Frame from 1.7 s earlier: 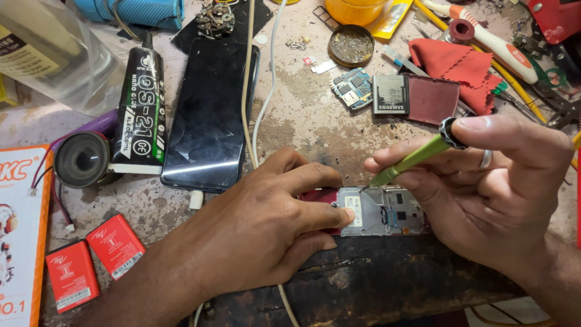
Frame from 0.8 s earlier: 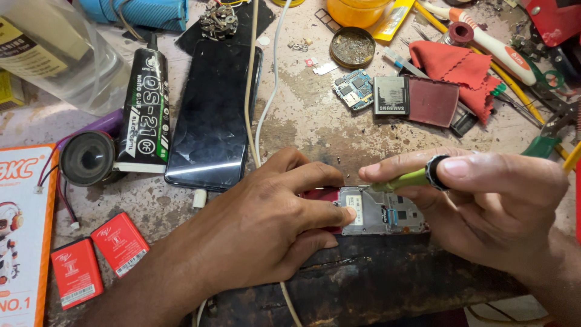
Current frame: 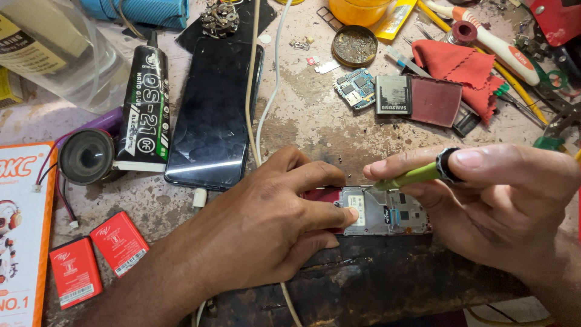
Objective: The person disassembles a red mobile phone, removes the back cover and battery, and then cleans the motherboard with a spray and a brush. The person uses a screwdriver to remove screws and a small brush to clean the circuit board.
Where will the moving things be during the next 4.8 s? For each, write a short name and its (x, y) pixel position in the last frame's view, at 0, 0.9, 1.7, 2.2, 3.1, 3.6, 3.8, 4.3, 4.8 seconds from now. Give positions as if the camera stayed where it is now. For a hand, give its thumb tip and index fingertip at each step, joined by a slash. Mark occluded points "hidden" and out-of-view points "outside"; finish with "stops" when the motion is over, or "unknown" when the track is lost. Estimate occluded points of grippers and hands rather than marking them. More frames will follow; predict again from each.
green precision screwdriver: (415, 175) (401, 169) (405, 166) (406, 165) (455, 89) (408, 116) (403, 121) (403, 121) (447, 117)
red mobile phone body: (374, 212) (373, 211) (373, 210) (369, 209) (370, 212) (372, 218) (373, 218) (372, 219) (364, 194)
left hand: (331, 247)/(351, 223) (331, 247)/(350, 223) (336, 243)/(352, 219) (337, 242)/(351, 221) (330, 245)/(346, 224) (329, 249)/(351, 227) (326, 248)/(351, 225) (328, 252)/(352, 226) (333, 231)/(343, 208)
right hand: (418, 182)/(464, 140) (399, 191)/(451, 151) (411, 184)/(437, 135) (400, 181)/(452, 142) (429, 110)/(510, 20) (402, 133)/(447, 74) (396, 136)/(441, 79) (396, 139)/(438, 80) (423, 138)/(499, 57)

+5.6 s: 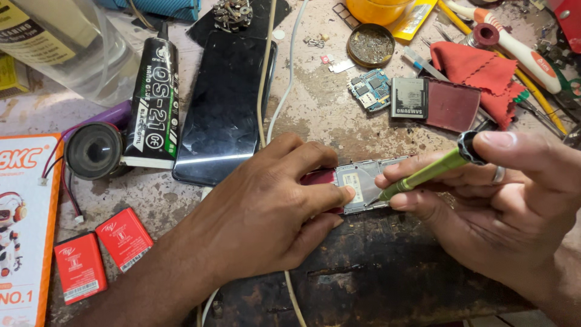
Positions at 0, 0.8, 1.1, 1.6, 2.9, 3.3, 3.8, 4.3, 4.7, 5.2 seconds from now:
green precision screwdriver: (422, 175) (417, 180) (418, 179) (411, 181) (413, 172) (414, 178) (406, 185) (418, 184) (413, 196) (418, 181)
left hand: (339, 223)/(348, 198) (340, 223)/(349, 198) (337, 221)/(348, 198) (334, 218)/(349, 197) (331, 208)/(344, 191) (335, 213)/(344, 194) stops
right hand: (414, 189)/(487, 136) (409, 198)/(479, 145) (406, 198)/(477, 149) (404, 200)/(458, 152) (392, 199)/(451, 141) (394, 197)/(463, 145) (402, 197)/(441, 151) (419, 213)/(403, 189) (404, 216)/(453, 156) (423, 178)/(434, 150)

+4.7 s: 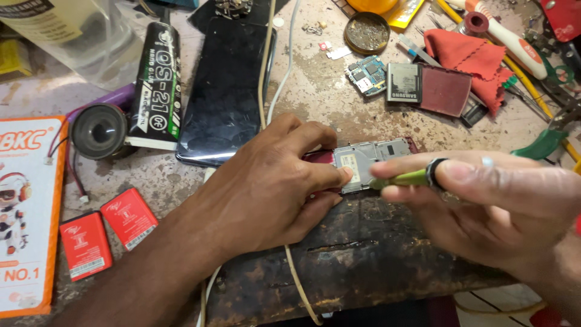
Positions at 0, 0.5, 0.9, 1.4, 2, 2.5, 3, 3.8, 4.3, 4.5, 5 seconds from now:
green precision screwdriver: (409, 179) (413, 167) (403, 163) (402, 168) (401, 168) (402, 175) (400, 172) (393, 110) (397, 118) (393, 123) (386, 128)
right hand: (399, 199)/(446, 138) (418, 164)/(428, 135) (400, 185)/(447, 140) (393, 180)/(439, 136) (391, 188)/(443, 145) (398, 188)/(443, 154) (399, 187)/(442, 156) (385, 134)/(437, 77) (392, 141)/(441, 88) (382, 147)/(429, 90) (373, 143)/(421, 96)

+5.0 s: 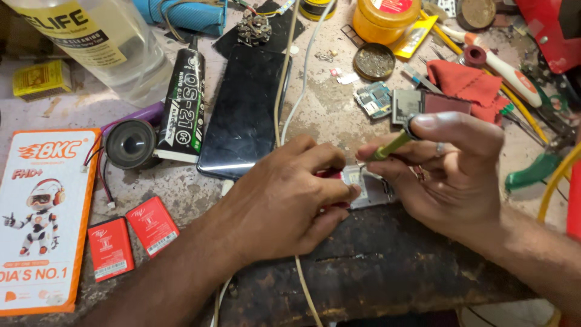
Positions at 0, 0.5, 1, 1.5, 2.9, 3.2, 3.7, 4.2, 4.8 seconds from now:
green precision screwdriver: (390, 147) (419, 130) (416, 143) (435, 137) (439, 154) (440, 153) (440, 148) (418, 143) (418, 143)
red mobile phone body: (365, 187) (362, 178) (355, 130) (338, 104) (343, 119) (346, 119) (350, 116) (366, 147) (375, 155)
left hand: (340, 216)/(353, 198) (332, 204)/(348, 185) (343, 141)/(273, 33) (338, 99)/(303, 30) (349, 121)/(320, 41) (351, 117)/(322, 40) (354, 121)/(325, 38) (374, 144)/(341, 67) (370, 165)/(357, 65)
right hand: (378, 161)/(424, 119) (395, 177)/(386, 133) (385, 167)/(397, 109) (391, 148)/(378, 141) (394, 166)/(384, 158) (398, 162)/(388, 155) (401, 157)/(388, 149) (399, 155)/(386, 149) (392, 158)/(384, 153)

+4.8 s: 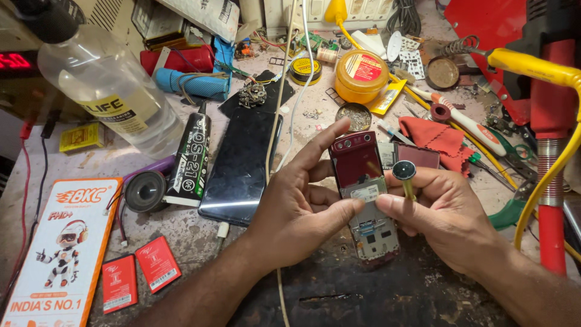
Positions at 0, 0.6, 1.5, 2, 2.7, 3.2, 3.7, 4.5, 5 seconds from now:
green precision screwdriver: (408, 185) (412, 190) (410, 179) (407, 235) (393, 258) (384, 259) (418, 184) (444, 155) (444, 155)
red mobile phone body: (366, 197) (363, 198) (360, 195) (353, 194) (354, 200) (355, 206) (341, 195) (340, 213) (337, 214)
left hand: (358, 207)/(343, 119) (354, 203)/(353, 134) (344, 177)/(350, 142) (347, 173)/(349, 139) (350, 175)/(355, 138) (351, 184)/(359, 149) (327, 171)/(332, 148) (330, 200)/(320, 178) (331, 237)/(326, 185)
right hand: (384, 200)/(378, 194) (386, 198)/(384, 206) (392, 189)/(377, 203) (367, 232)/(371, 199) (369, 226)/(369, 204) (379, 234)/(365, 209) (412, 178)/(410, 145) (437, 153)/(439, 149) (376, 178)/(382, 156)

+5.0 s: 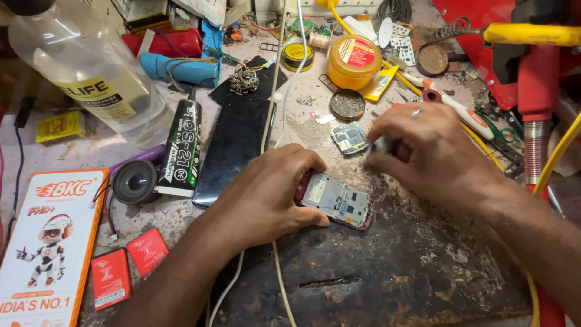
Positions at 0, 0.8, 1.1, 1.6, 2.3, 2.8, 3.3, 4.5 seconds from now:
red mobile phone body: (334, 200) (328, 194) (328, 194) (333, 193) (347, 140) stops
blue phone motherboard: (350, 139) (345, 142) (338, 155) (310, 146) (336, 168) (337, 175) (313, 159) (126, 61)
Samsung battery: (383, 145) hidden hidden (409, 127) stops
left hand: (325, 225)/(319, 174) (321, 149)/(313, 129) (325, 168)/(333, 142) (310, 168)/(304, 123) (338, 204)/(332, 159) (347, 212)/(332, 171) (312, 159)/(318, 140) (141, 44)/(156, 24)
right hand: (367, 166)/(372, 144) (357, 171)/(376, 127) (357, 197)/(369, 141) (345, 224)/(345, 190) (352, 214)/(341, 163) (342, 221)/(321, 175) (436, 90)/(434, 85) outside

